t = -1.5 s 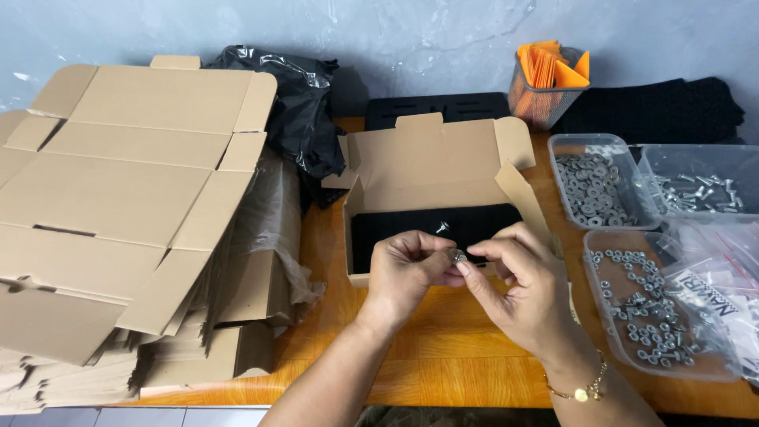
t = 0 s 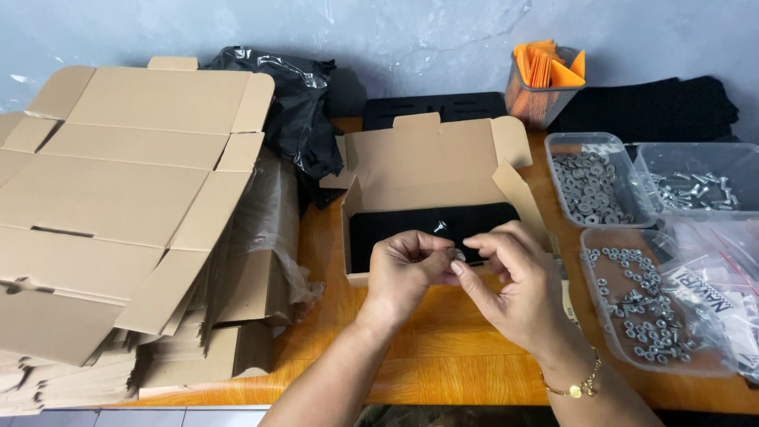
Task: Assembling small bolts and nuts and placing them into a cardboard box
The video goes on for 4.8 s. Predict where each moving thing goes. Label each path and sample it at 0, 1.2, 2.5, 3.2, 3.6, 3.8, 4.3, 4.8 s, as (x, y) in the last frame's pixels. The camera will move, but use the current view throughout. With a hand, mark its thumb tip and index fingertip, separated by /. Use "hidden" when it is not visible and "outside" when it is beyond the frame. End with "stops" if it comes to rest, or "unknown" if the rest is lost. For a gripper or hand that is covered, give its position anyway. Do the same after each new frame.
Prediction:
small silver bolt with washers and nut: (458, 256) (473, 253) stops
left hand: (454, 250)/(452, 250) (466, 257)/(470, 248) (463, 254)/(465, 248) (464, 255)/(466, 250) (464, 257)/(467, 251) stops
right hand: (457, 263)/(468, 248) (480, 255)/(474, 240) (479, 256)/(477, 242) (476, 259)/(474, 248) (476, 257)/(477, 251) (470, 264)/(473, 250) (481, 259)/(481, 250) (473, 260)/(476, 261)

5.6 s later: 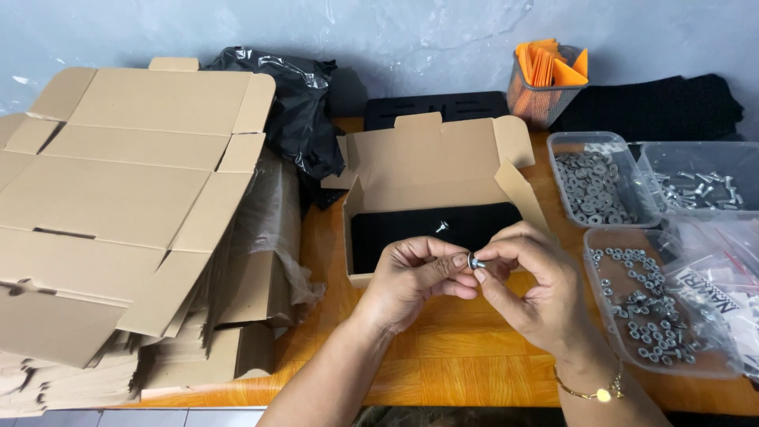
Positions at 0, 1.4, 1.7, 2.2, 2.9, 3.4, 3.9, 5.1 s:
small silver bolt with washers and nut: (474, 262) (470, 261) (471, 260) (473, 259) (471, 259) (432, 299) hidden (484, 263)
left hand: (461, 260)/(469, 258) (461, 260)/(467, 258) (461, 259)/(469, 259) (460, 258)/(467, 257) (468, 262)/(468, 258) (449, 245)/(448, 242) (435, 236)/(436, 244) (472, 247)/(473, 246)
right hand: (478, 268)/(477, 262) (473, 265)/(478, 269) (476, 264)/(477, 262) (473, 265)/(473, 259) (476, 254)/(476, 256) (482, 246)/(482, 247) (427, 321)/(419, 314) (483, 268)/(474, 259)

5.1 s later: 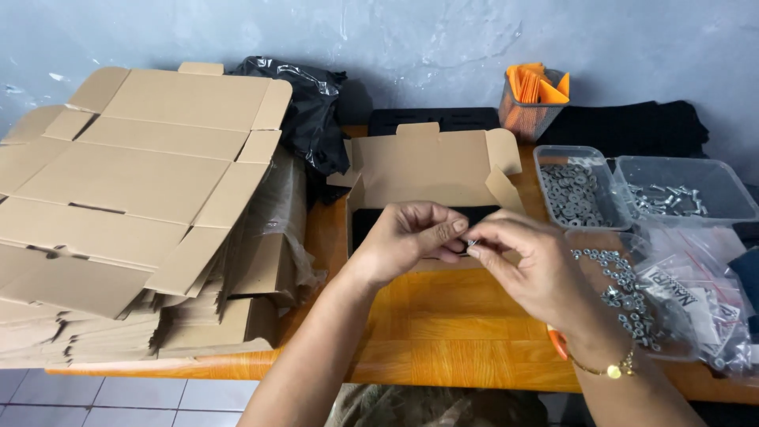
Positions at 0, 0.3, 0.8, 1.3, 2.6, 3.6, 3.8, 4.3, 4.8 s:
small silver bolt with washers and nut: (470, 243) (475, 208) (457, 197) (458, 204) (464, 219) stops
left hand: (460, 229)/(461, 231) (472, 211)/(468, 200) (452, 195)/(450, 192) (454, 207)/(451, 200) (463, 223)/(457, 203) (459, 217)/(453, 202) stops
right hand: (469, 246)/(461, 237) (474, 214)/(465, 194) (461, 203)/(459, 192) (465, 204)/(465, 193) (469, 211)/(468, 217) (465, 211)/(468, 206) (462, 213)/(466, 214) (463, 212)/(464, 207) (460, 216)/(462, 208)

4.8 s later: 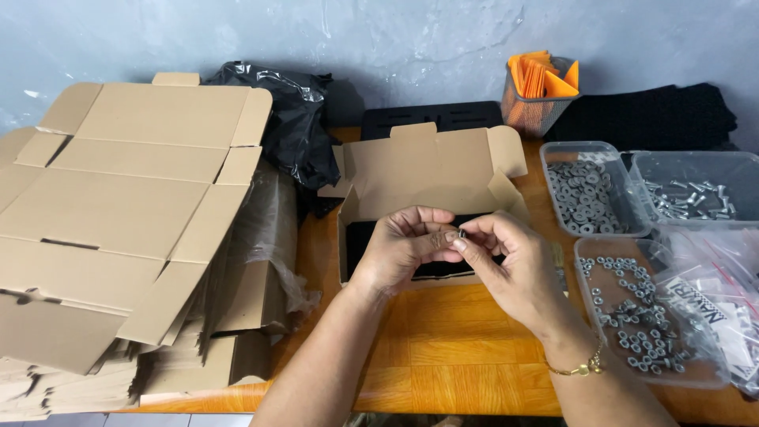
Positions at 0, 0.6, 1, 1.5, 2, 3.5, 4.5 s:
left hand: (457, 238)/(452, 219) (454, 233)/(449, 217) (457, 232)/(449, 216) (440, 225)/(440, 213) (444, 252)/(441, 250) (461, 244)/(458, 222) (463, 249)/(463, 229)
right hand: (456, 241)/(459, 231) (463, 235)/(465, 228) (469, 230)/(464, 227) (468, 235)/(465, 223) (466, 239)/(461, 238) (721, 254)/(714, 252) (718, 234)/(729, 229)

